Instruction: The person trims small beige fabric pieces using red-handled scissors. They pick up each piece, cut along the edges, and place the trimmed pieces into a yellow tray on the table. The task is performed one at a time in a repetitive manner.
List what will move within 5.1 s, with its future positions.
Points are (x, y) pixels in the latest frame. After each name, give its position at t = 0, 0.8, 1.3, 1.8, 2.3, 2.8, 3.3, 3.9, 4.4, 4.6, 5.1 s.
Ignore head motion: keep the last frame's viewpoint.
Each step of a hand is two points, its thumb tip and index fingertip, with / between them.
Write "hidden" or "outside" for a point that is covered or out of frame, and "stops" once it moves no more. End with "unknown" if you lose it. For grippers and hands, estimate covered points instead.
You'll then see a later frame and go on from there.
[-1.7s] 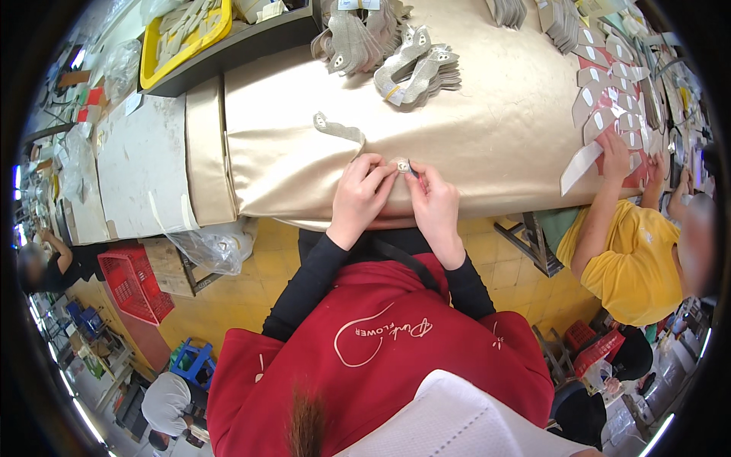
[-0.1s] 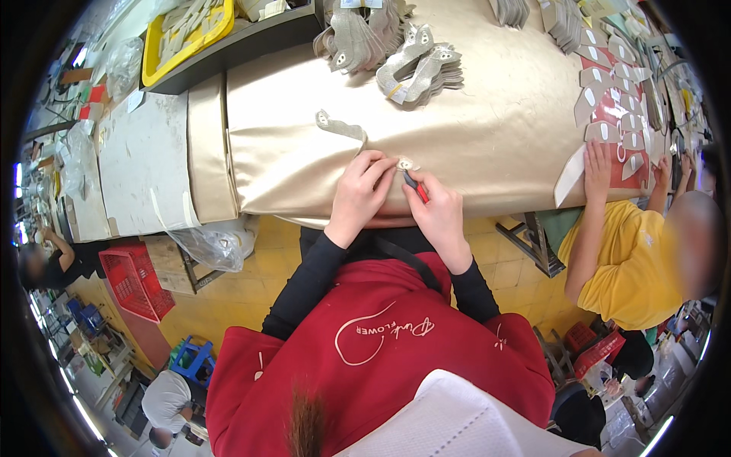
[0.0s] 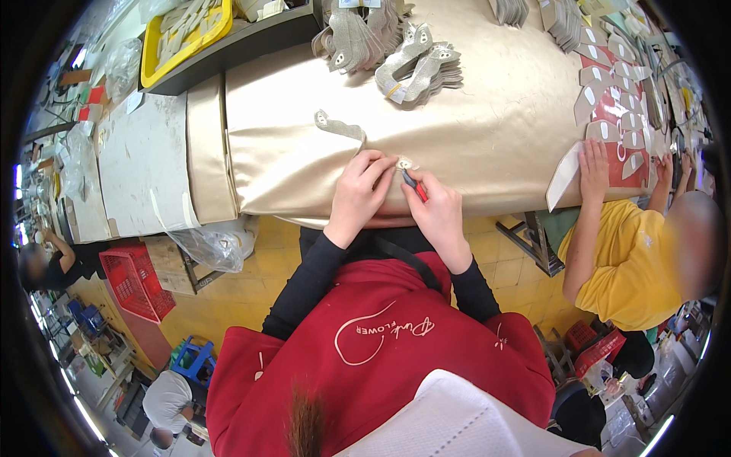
red-handled thread scissors: (417, 187) (417, 175) (419, 169) (411, 167) (413, 165) (417, 161) (411, 165) (431, 178) (428, 178) (429, 176) (422, 169)
left hand: (390, 170)/(392, 160) (391, 171)/(394, 156) (388, 172)/(389, 135) (389, 172)/(387, 132) (391, 173)/(385, 135) (390, 171)/(387, 144) (391, 170)/(388, 148) (400, 168)/(399, 156) stops
right hand: (407, 185)/(411, 175) (409, 177)/(414, 174) (412, 174)/(412, 162) (405, 174)/(406, 163) (410, 169)/(411, 161) (409, 162)/(413, 158) (407, 165)/(411, 161) (421, 176)/(426, 172) (420, 176)/(425, 172) (419, 174)/(425, 170) (418, 169)/(423, 169)

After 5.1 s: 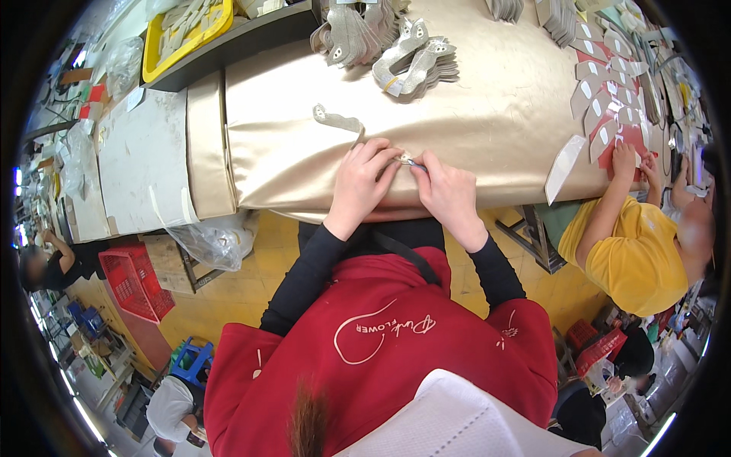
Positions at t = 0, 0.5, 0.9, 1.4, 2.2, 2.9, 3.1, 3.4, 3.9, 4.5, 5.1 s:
red-handled thread scissors: (420, 167) (421, 162) (418, 161) (416, 166) (413, 157) (406, 150) (409, 152) (413, 158) (415, 159) (403, 150) (412, 158)
right hand: (417, 167)/(422, 167) (414, 163)/(424, 166) (413, 160)/(424, 167) (410, 167)/(422, 172) (409, 158)/(419, 165) (402, 154)/(418, 164) (406, 151)/(417, 161) (409, 158)/(421, 167) (409, 161)/(422, 165) (403, 153)/(414, 159) (407, 160)/(417, 159)

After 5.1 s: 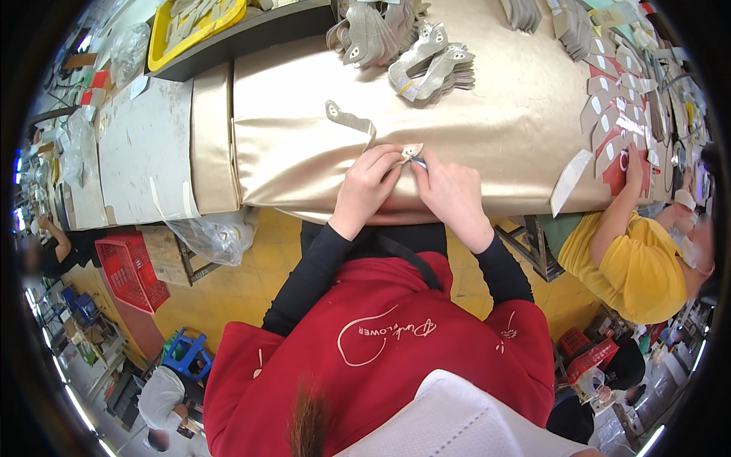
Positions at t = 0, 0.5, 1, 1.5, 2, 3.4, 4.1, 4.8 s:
curved beige fabric strip: (370, 128) (370, 131) (371, 129) (371, 129) (371, 129) (369, 128) (400, 171) (403, 179)
red-handled thread scissors: (421, 163) (415, 162) (419, 162) (418, 161) (428, 155) (445, 160) (441, 199) (440, 200)
left hand: (398, 166)/(399, 158) (397, 166)/(398, 159) (397, 163)/(398, 157) (398, 164)/(398, 157) (398, 164)/(399, 157) (393, 158)/(392, 149) (387, 176)/(391, 157) (389, 183)/(396, 166)
right hand: (416, 165)/(426, 164) (412, 166)/(424, 166) (417, 165)/(425, 167) (415, 165)/(424, 165) (423, 157)/(432, 161) (432, 154)/(437, 145) (420, 192)/(426, 165) (427, 194)/(429, 173)

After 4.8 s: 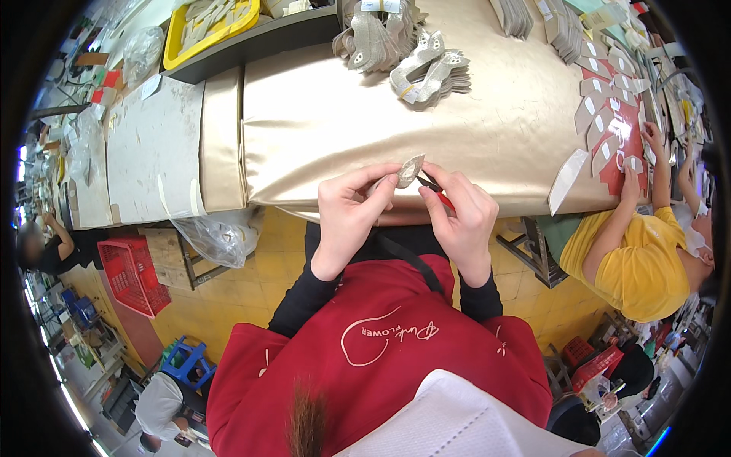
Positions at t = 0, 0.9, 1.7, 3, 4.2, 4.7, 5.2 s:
curved beige fabric strip: (404, 175) (388, 190) (391, 201) (384, 194) (399, 204) (399, 193) (389, 189)
red-handled thread scissors: (440, 194) hidden (431, 219) hidden (443, 211) (444, 211) (432, 204)
left hand: (391, 178)/(397, 163) (404, 199)/(410, 177) (394, 214)/(404, 194) (393, 205)/(403, 182) (409, 214)/(419, 189) (409, 196)/(409, 184) (401, 185)/(398, 176)
right hand: (427, 190)/(429, 168) (422, 202)/(413, 189) (417, 210)/(416, 205) (414, 213)/(404, 193) (419, 204)/(424, 193) (424, 193)/(431, 191) (415, 192)/(419, 188)

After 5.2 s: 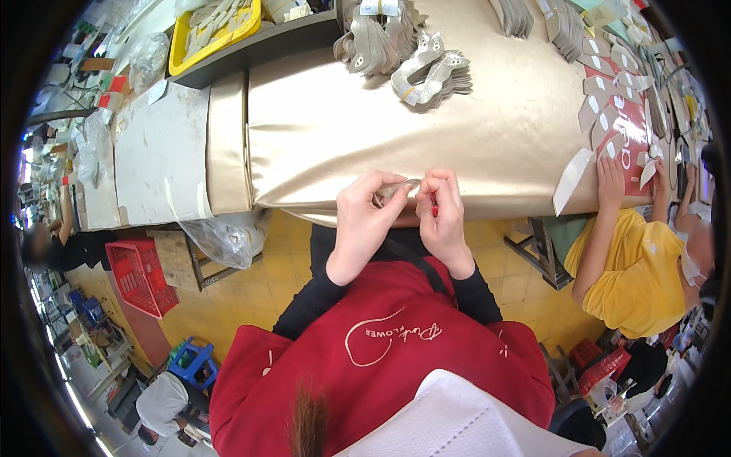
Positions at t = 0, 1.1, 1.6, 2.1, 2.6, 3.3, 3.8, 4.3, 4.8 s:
curved beige fabric strip: (392, 191) (389, 168) (417, 185) (415, 181) (403, 171) (407, 179) stops
red-handled thread scissors: (434, 206) (466, 194) (461, 198) (452, 205) (415, 257) (456, 210) (435, 219) (425, 194) (440, 192)
left hand: (403, 187)/(400, 178) (381, 177)/(384, 154) (405, 192)/(409, 175) (407, 190)/(411, 174) (395, 180)/(394, 166) (399, 185)/(400, 171) (396, 189)/(395, 173) (388, 183)/(387, 168) (396, 189)/(399, 170)
right hand: (417, 194)/(421, 189) (441, 184)/(442, 170) (428, 184)/(436, 168) (418, 190)/(427, 174) (401, 241)/(396, 242) (426, 196)/(432, 178) (417, 207)/(418, 201) (418, 200)/(419, 166) (423, 200)/(410, 181)

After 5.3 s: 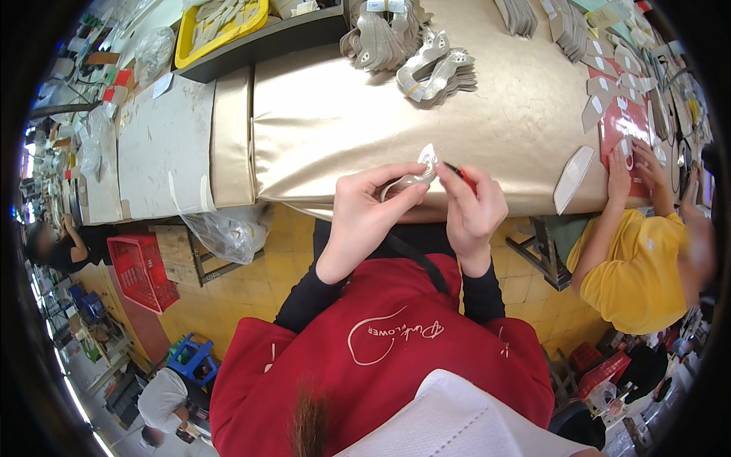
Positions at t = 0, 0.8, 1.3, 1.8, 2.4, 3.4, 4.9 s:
curved beige fabric strip: (418, 176) (420, 200) (423, 197) (406, 184) (411, 190) (424, 186) (428, 191)
red-handled thread scissors: (464, 178) (462, 193) (462, 188) (447, 206) (442, 217) stops
left hand: (416, 196)/(421, 175) (416, 187)/(425, 186) (407, 197)/(413, 194) (399, 188)/(402, 189) (406, 193)/(407, 193) (418, 193)/(420, 191) (427, 185)/(425, 186)
right hand: (460, 174)/(452, 154) (425, 196)/(425, 187) (435, 189)/(430, 186) (411, 195)/(413, 175) (411, 198)/(419, 189) (421, 198)/(424, 180) (440, 194)/(426, 204)

